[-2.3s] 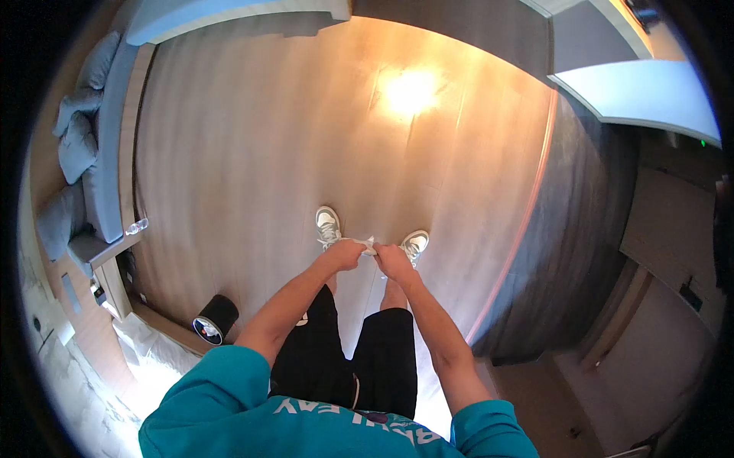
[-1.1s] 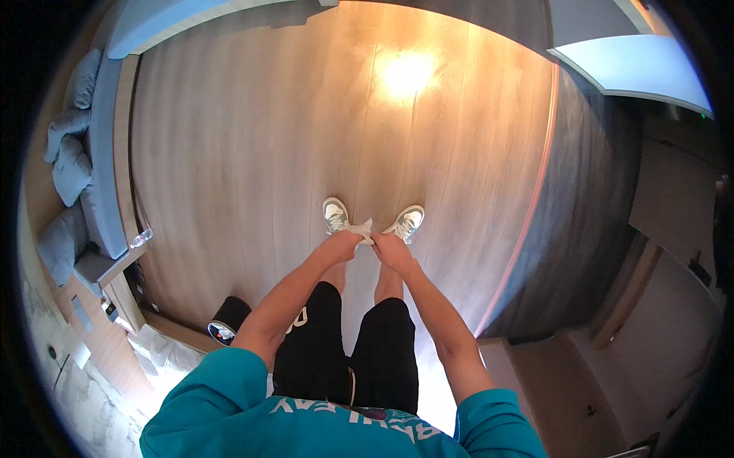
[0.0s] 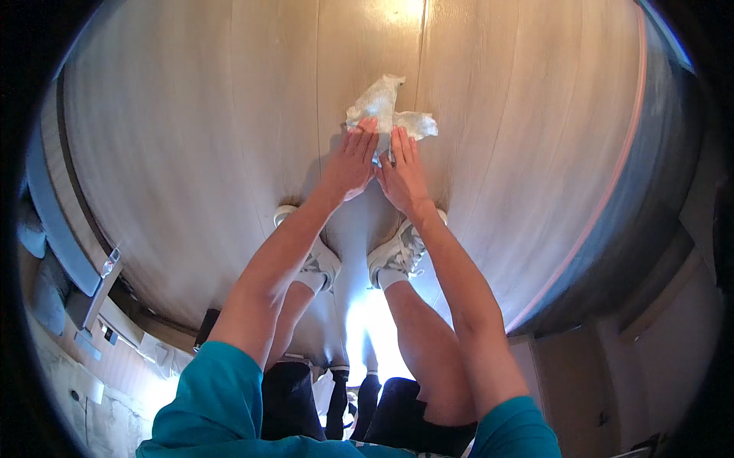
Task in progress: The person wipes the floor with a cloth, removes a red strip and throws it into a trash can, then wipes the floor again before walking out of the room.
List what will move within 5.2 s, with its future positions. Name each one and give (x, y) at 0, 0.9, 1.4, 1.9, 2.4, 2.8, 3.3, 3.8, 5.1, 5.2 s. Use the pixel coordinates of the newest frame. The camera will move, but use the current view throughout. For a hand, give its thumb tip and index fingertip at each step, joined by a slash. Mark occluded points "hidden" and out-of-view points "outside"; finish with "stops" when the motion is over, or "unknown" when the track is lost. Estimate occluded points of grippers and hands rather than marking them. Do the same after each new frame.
white cloth: (387, 113) (366, 28) outside outside (434, 95) (460, 54) (446, 156) (410, 52) (341, 163) (340, 163)
left hand: (372, 165)/(374, 129) (344, 68)/(352, 41) outside (439, 8)/outside (410, 135)/(418, 103) (456, 80)/(464, 54) (429, 192)/(442, 171) (402, 75)/(412, 47) (345, 197)/(342, 174) (343, 198)/(339, 174)
right hand: (378, 168)/(384, 153) (364, 79)/(364, 60) (442, 11)/outside (444, 10)/outside (427, 155)/(425, 125) (460, 92)/(464, 68) (443, 203)/(445, 181) (408, 80)/(407, 59) (363, 194)/(349, 183) (365, 195)/(354, 184)

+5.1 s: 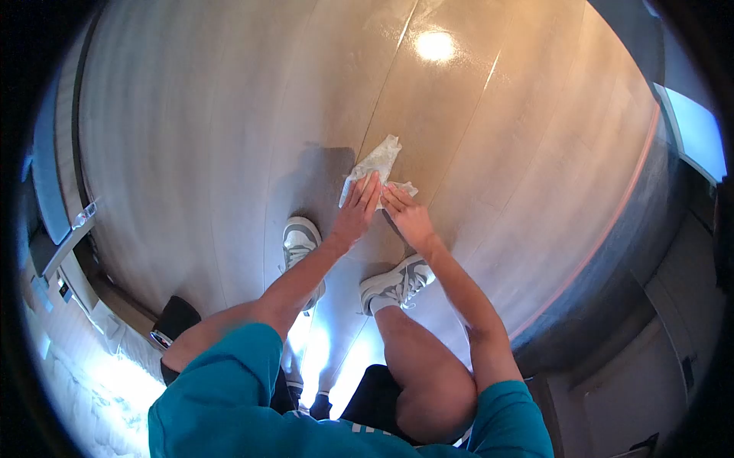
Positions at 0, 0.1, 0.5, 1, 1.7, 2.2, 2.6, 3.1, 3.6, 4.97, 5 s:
white cloth: (378, 171) (379, 170) (356, 240) (278, 342) (302, 360) (295, 363) (184, 323) (157, 274) (234, 105) (382, 57) (385, 53)
left hand: (372, 206)/(377, 182) (371, 206)/(376, 181) (353, 266)/(354, 228) (255, 356)/(253, 316) (277, 383)/(284, 350) (269, 385)/(268, 371) (152, 330)/(165, 322) (142, 279)/(150, 279) (207, 143)/(223, 109) (361, 93)/(377, 64) (366, 90)/(381, 61)
right hand: (392, 208)/(381, 193) (394, 209)/(385, 195) (388, 274)/(382, 262) (315, 375)/(311, 360) (335, 384)/(335, 373) (324, 380)/(326, 370) (212, 349)/(216, 337) (165, 311)/(171, 303) (242, 160)/(246, 144) (369, 97)/(383, 71) (374, 92)/(388, 67)

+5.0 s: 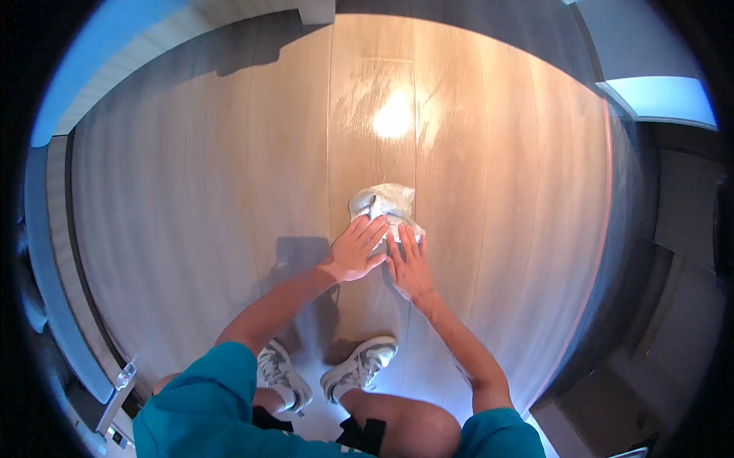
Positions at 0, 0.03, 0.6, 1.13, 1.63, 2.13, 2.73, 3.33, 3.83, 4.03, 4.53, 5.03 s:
white cloth: (388, 210) (388, 204) (420, 94) (388, 146) (376, 198) (369, 135) (325, 281) (253, 418) (206, 440) (226, 456) outside (198, 454)
left hand: (384, 250)/(386, 219) (386, 246)/(388, 214) (422, 131)/(414, 106) (376, 195)/(379, 169) (367, 217)/(375, 188) (358, 154)/(367, 126) (318, 306)/(330, 288) (259, 438)/(262, 426) outside/(203, 443) outside outside outside
right hand: (390, 249)/(393, 223) (392, 243)/(396, 217) (427, 119)/(430, 102) (391, 184)/(393, 163) (360, 231)/(363, 203) (359, 161)/(371, 134) (339, 321)/(326, 296) (274, 436)/(272, 423) (234, 456)/(225, 446) outside/(247, 457) outside outside

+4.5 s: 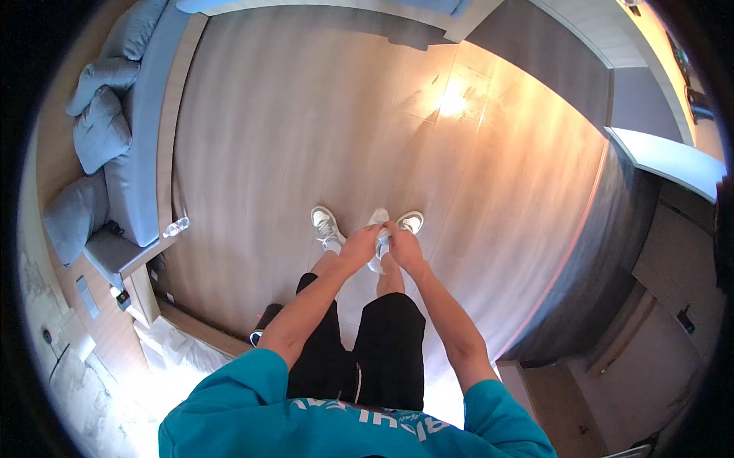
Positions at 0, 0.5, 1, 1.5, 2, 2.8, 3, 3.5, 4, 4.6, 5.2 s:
white cloth: (380, 229) (326, 229) (288, 254) (289, 272) (268, 320) (220, 320) (219, 320) (226, 333) (241, 359) (236, 342) (241, 314)
left hand: (371, 240)/(381, 227) (313, 245)/(317, 239) (280, 260)/(284, 255) (289, 286)/(288, 277) (269, 332)/(266, 326) (226, 329)/(223, 323) (223, 332)/(221, 326) (232, 344)/(229, 338) (250, 369)/(247, 363) (240, 350)/(233, 345) (249, 318)/(244, 319)
right hand: (391, 239)/(386, 225) (340, 240)/(334, 233) (294, 251)/(294, 245) (296, 267)/(291, 263) (274, 312)/(270, 312) (218, 316)/(217, 316) (220, 315)/(221, 316) (227, 329)/(228, 330) (240, 357)/(240, 359) (235, 335)/(237, 336) (249, 317)/(246, 316)

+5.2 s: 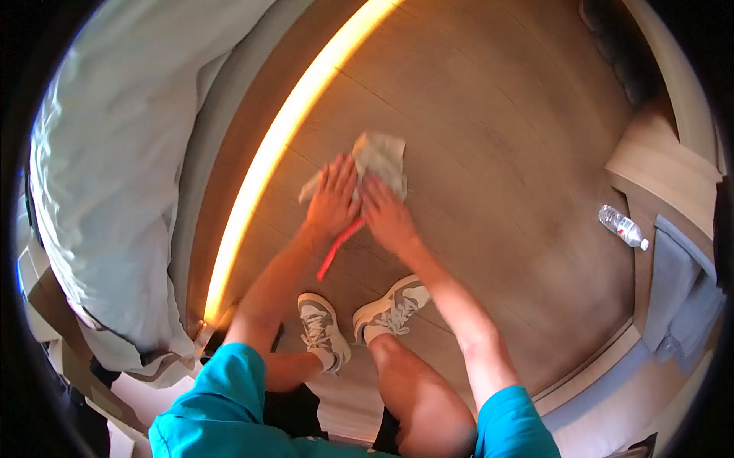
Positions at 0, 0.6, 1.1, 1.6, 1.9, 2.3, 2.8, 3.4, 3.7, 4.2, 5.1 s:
white cloth: (373, 167) (410, 60) (372, 163) (282, 327) (260, 374) (243, 386) (229, 384) (284, 381) (337, 369) (359, 351) (437, 158)
red strip: (342, 240) (363, 95) (347, 186) (275, 338) (263, 374) (247, 384) (226, 368) (227, 367) (227, 367) (227, 367) hidden
left hand: (358, 197)/(352, 165) (367, 103)/(365, 74) (336, 191)/(336, 187) (263, 338)/(259, 334) (256, 372)/(252, 368) (248, 380)/(247, 376) (217, 369)/(215, 361) (292, 394)/(308, 380) (337, 366)/(350, 362) (369, 358)/(380, 362) (411, 188)/(411, 173)
right hand: (363, 211)/(363, 186) (399, 96)/(403, 70) (380, 199)/(379, 190) (309, 353)/(313, 346) (287, 393)/(289, 388) (255, 397)/(259, 391) (242, 395)/(246, 391) (298, 404)/(292, 394) (348, 409)/(347, 392) (383, 384)/(381, 377) (431, 203)/(435, 176)

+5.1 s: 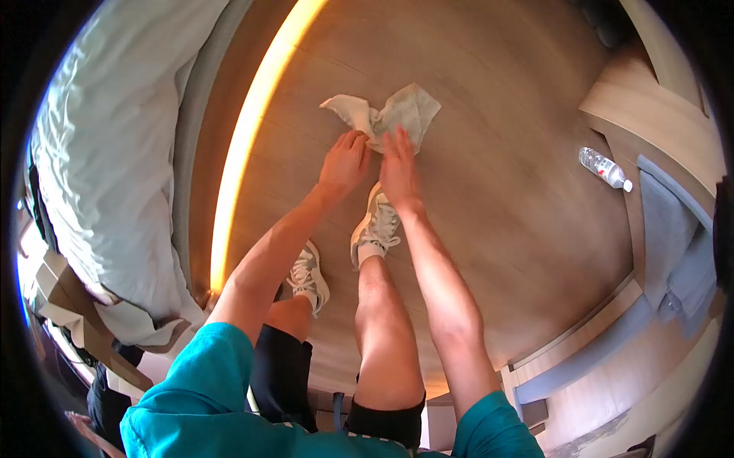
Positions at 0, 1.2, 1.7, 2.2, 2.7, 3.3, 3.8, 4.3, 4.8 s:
white cloth: (387, 118) (419, 130) (490, 46) (467, 102) (485, 37) (462, 116) (529, 70) (467, 120) (451, 54)
left hand: (366, 149)/(365, 136) (394, 160)/(410, 137) (462, 59)/(482, 52) (433, 122)/(457, 115) (458, 44)/(480, 44) (443, 128)/(462, 113) (528, 80)/(540, 67) (453, 132)/(472, 116) (441, 68)/(457, 48)
right hand: (388, 159)/(387, 135) (404, 164)/(413, 144) (474, 69)/(485, 55) (443, 137)/(458, 118) (474, 60)/(482, 45) (436, 152)/(450, 133) (522, 90)/(528, 80) (446, 152)/(458, 135) (440, 83)/(450, 67)

